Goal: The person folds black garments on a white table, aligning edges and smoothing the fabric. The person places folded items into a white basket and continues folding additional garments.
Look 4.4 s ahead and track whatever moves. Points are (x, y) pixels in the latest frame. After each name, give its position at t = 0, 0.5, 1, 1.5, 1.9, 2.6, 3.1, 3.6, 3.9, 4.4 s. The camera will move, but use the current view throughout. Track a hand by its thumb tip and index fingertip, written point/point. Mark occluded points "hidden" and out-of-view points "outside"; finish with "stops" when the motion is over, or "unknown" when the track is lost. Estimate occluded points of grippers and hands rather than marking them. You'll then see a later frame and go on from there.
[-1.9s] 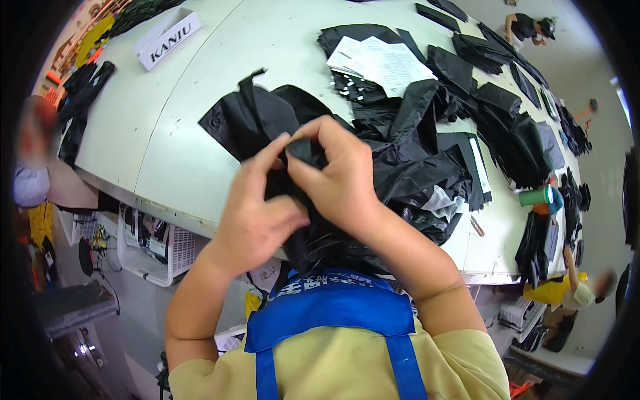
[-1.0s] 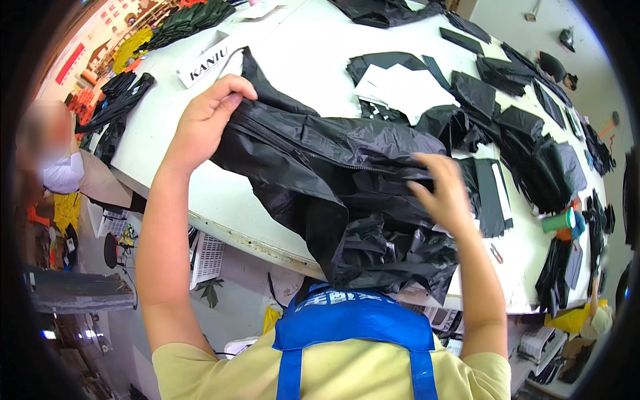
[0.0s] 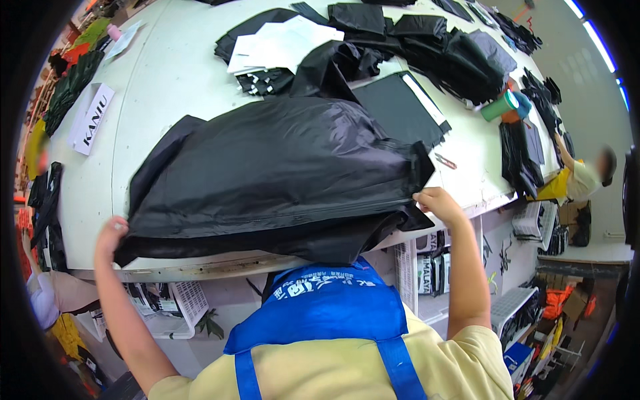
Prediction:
black jacket: (285, 180) (291, 180) (282, 181) (267, 184) (284, 193) (275, 193) (282, 183) (273, 196) (266, 200) (270, 195)
left hand: (124, 230)/(123, 228) (287, 219)/(284, 202) (295, 217)/(290, 215) (301, 215)/(291, 215) (214, 280)/(212, 277) (212, 265)/(210, 256) (212, 251)/(210, 237) (192, 267)/(192, 259) (200, 283)/(198, 268) (200, 281)/(198, 272)
right hand: (416, 196)/(422, 209) (394, 200)/(392, 189) (385, 185)/(384, 182) (389, 182)/(387, 180) (424, 144)/(437, 129) (277, 232)/(277, 227) (281, 229)/(284, 222) stops

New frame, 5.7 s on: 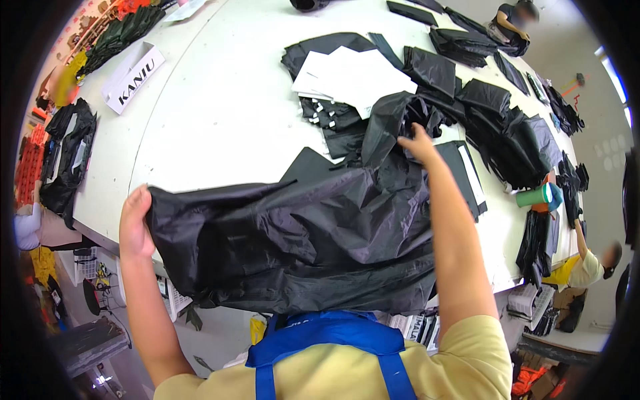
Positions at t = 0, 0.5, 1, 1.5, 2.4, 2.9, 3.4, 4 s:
black jacket: (305, 235) (296, 245) (297, 154) (303, 51) (312, 187) (329, 197) (316, 177) (313, 144)
left hand: (144, 192)/(154, 194) (71, 233)/(79, 222) unknown
right hand: (401, 136)/(411, 125) (558, 160)/(554, 149) unknown

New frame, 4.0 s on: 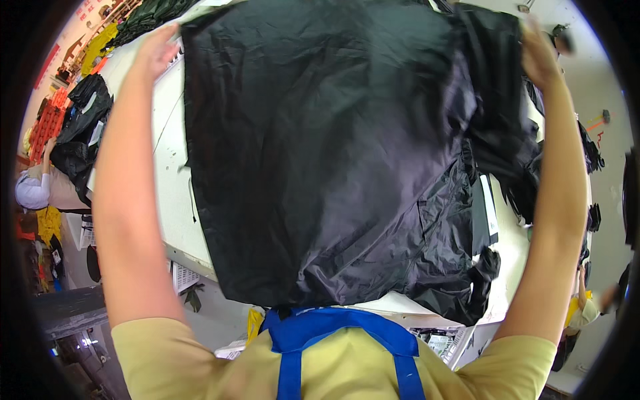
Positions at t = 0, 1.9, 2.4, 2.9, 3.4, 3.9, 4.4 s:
black jacket: (340, 155) (340, 192) (328, 201) (314, 212) (308, 222) (317, 216) (343, 219)
left hand: (173, 30)/(171, 36) (341, 317)/(339, 308) (251, 262)/(248, 245) (244, 250)/(239, 237) (238, 267)/(239, 237) (297, 269)/(313, 264) (302, 260)/(311, 254)
right hand: (540, 35)/(527, 26) (433, 217)/(441, 219) (450, 213)/(454, 215) (320, 298)/(315, 283) (316, 226)/(301, 229) (349, 222)/(339, 222) (480, 272)/(490, 260)

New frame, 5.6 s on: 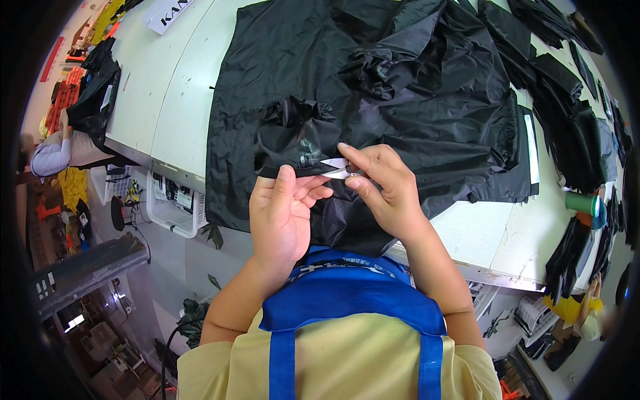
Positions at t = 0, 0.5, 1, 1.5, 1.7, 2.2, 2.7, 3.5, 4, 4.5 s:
black jacket: (360, 115) (356, 117) (351, 120) (355, 122) (355, 122) (351, 120) (311, 109) (331, 120) stops
thread snips: (342, 169) (357, 161) (344, 181) (348, 190) (348, 191) (352, 217) (351, 214) (351, 208) (344, 203) (345, 206)
left hand: (279, 170)/(291, 175) (288, 178)/(304, 183) (315, 193)/(317, 176) (321, 198)/(325, 184) (322, 198)/(325, 184) (321, 201)/(328, 183) (324, 198)/(327, 181) (305, 201)/(302, 186) (309, 203)/(307, 188) (311, 204)/(311, 186)
right hand: (347, 185)/(343, 149) (356, 176)/(362, 149) (354, 194)/(354, 166) (353, 202)/(356, 174) (354, 199)/(355, 176) (351, 205)/(337, 179) (355, 197)/(364, 198) (357, 216)/(370, 189) (347, 210)/(361, 185) (350, 208)/(370, 176)

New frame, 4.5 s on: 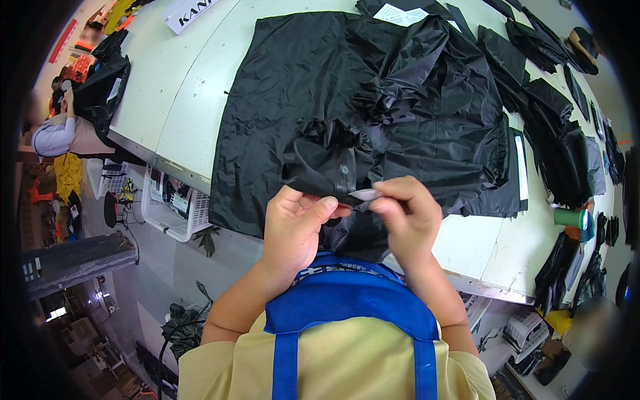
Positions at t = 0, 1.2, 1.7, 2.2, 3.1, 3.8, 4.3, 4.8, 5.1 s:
black jacket: (355, 128) (369, 128) (370, 132) (369, 133) (341, 133) (333, 136) (331, 132) (337, 132) (331, 139)
thread snips: (368, 196) (467, 187) (420, 215) (397, 221) hidden hidden hidden (504, 237) (504, 237)
left hand: (330, 200)/(331, 184) (367, 220)/(375, 202) (355, 226)/(377, 205) (358, 233)/(385, 202) (307, 222)/(306, 220) (335, 240)/(314, 198) (332, 229)/(333, 225) (226, 207)/(224, 183) (212, 188)/(213, 170)
right hand: (365, 205)/(383, 178) (433, 193)/(427, 196) (419, 221)/(423, 208) (387, 233)/(400, 218) (498, 212)/(510, 211) (342, 232)/(339, 204) (358, 173)/(361, 167) (360, 220)/(371, 182) (368, 221)/(379, 185)

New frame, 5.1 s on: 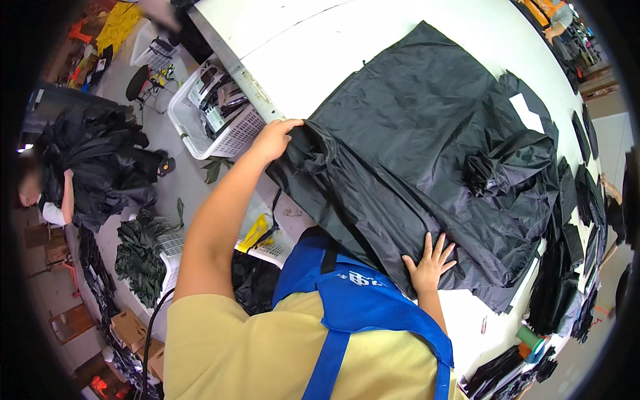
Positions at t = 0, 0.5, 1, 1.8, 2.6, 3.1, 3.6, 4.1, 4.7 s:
black jacket: (415, 170) (428, 163) (425, 179) (427, 176) (435, 180) (430, 187) (427, 187) (426, 186) (442, 180)
left hand: (287, 138)/(301, 122) (247, 254)/(237, 260) (348, 176)/(336, 153) (287, 167)/(289, 169) (298, 171)/(304, 161) (298, 179)/(309, 163) (283, 157)/(269, 134) (265, 171)/(272, 138) (344, 150)/(349, 124)
right hand: (403, 258)/(430, 235) (422, 240)/(442, 222) (411, 256)/(437, 238) (430, 260)/(450, 251) (504, 244)/(512, 232) (480, 276)/(499, 265) (422, 289)/(441, 275) (446, 321)/(444, 311) (502, 256)/(507, 255)

